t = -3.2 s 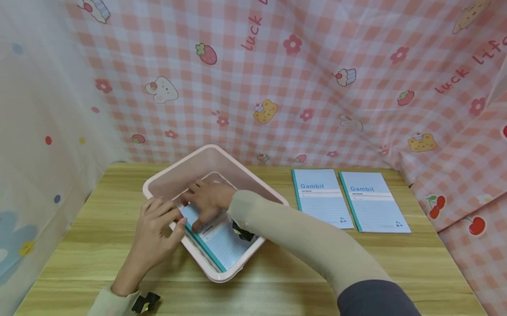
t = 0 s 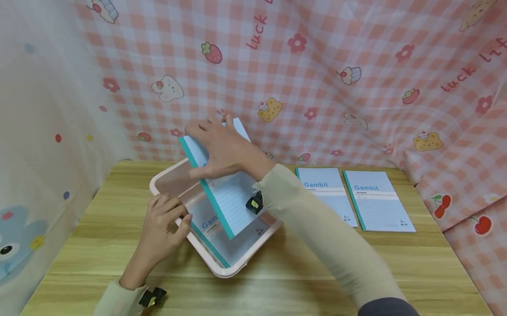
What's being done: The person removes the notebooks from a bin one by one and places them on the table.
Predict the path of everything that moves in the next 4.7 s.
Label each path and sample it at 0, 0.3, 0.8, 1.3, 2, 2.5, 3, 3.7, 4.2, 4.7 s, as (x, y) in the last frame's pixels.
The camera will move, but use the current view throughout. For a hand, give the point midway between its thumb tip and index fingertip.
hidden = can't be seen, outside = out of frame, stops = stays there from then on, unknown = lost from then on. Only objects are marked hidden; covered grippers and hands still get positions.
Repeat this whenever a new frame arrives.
light blue Gambit notebook: (228, 178) (238, 171) (267, 161) (320, 166) (343, 209) (345, 234) (344, 261) (346, 275) stops
right hand: (191, 155) (197, 144) (231, 131) (279, 133) (308, 175) (311, 198) (309, 222) (306, 236) (307, 232) (305, 214)

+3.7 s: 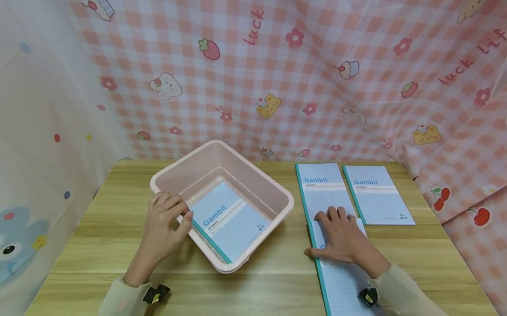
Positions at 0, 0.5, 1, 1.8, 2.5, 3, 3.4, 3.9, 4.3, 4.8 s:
right hand: (307, 231) (308, 227) (305, 209) (287, 169) (246, 154) (212, 159) (199, 171) (193, 188) (193, 195) (196, 207)

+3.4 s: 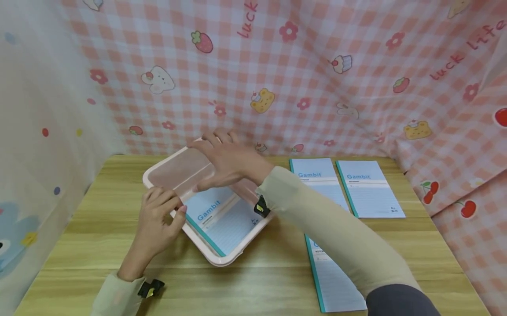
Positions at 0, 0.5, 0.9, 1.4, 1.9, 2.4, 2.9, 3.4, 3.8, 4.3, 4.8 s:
light blue Gambit notebook: (223, 217) (223, 217) (223, 217) (223, 217) (221, 216) (220, 216) (219, 213) (218, 211) (218, 207) (218, 199) (221, 190)
right hand: (192, 166) (187, 183) (187, 190) (190, 203) (194, 208) (191, 205) (190, 202) (188, 197) (185, 192) (184, 184) (184, 172)

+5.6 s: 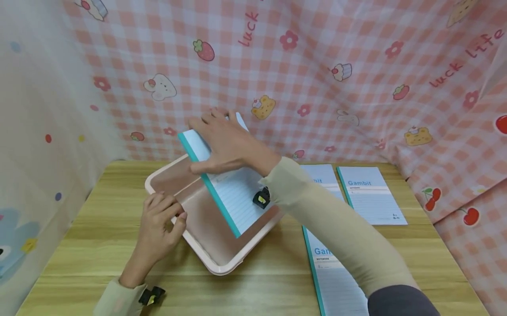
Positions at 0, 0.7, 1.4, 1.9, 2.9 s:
light blue Gambit notebook: (233, 176) (285, 157) (357, 174) (388, 209) (400, 265)
right hand: (193, 150) (248, 127) (319, 142) (348, 176) (356, 226)

